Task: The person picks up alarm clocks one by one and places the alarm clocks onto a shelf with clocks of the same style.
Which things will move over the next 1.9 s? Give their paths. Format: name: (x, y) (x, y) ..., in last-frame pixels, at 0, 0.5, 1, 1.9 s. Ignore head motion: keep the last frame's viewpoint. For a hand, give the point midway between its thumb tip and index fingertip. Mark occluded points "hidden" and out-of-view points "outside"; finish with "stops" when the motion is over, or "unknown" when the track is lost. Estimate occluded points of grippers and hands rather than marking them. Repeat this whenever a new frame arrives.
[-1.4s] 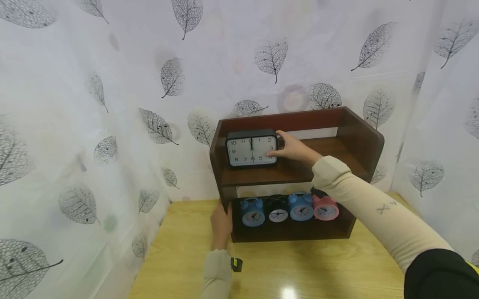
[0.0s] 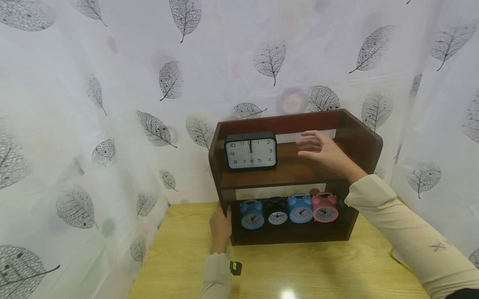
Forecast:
right hand: (299, 143) (310, 153) (326, 161) (371, 188)

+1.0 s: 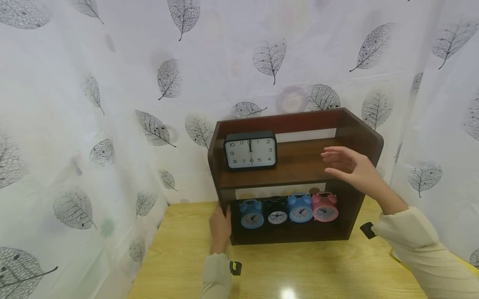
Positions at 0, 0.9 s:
right hand: (326, 161) (371, 188)

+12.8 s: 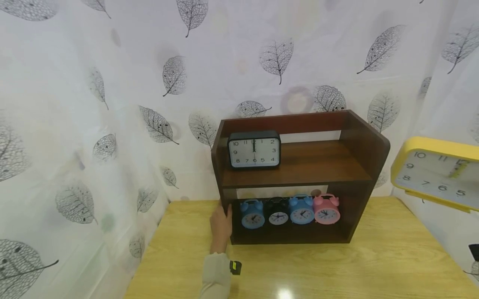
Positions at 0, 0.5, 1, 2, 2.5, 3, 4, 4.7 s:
yellow rectangular alarm clock: hidden hidden (416, 152) (362, 145) (346, 145) (332, 145) (322, 146) (318, 148)

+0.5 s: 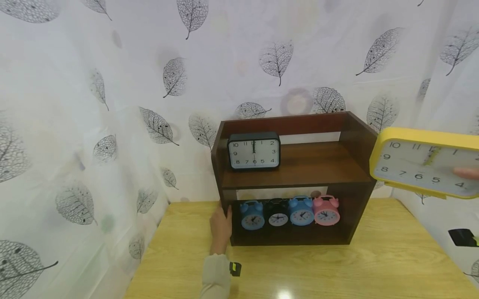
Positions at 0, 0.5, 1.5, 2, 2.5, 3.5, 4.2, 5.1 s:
yellow rectangular alarm clock: hidden (415, 153) (361, 146) (346, 146) (332, 146) (321, 147) (318, 149) (316, 150)

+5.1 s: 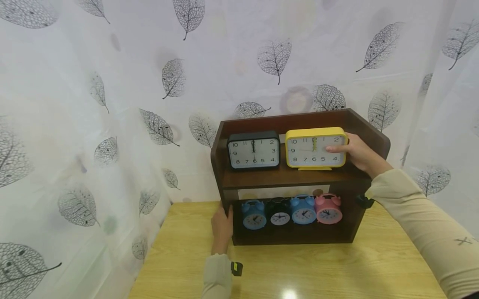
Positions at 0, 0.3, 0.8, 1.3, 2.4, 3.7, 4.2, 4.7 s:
right hand: (324, 143) (325, 144) (325, 144) (326, 142) (329, 140) (332, 138) (332, 139) (339, 132)

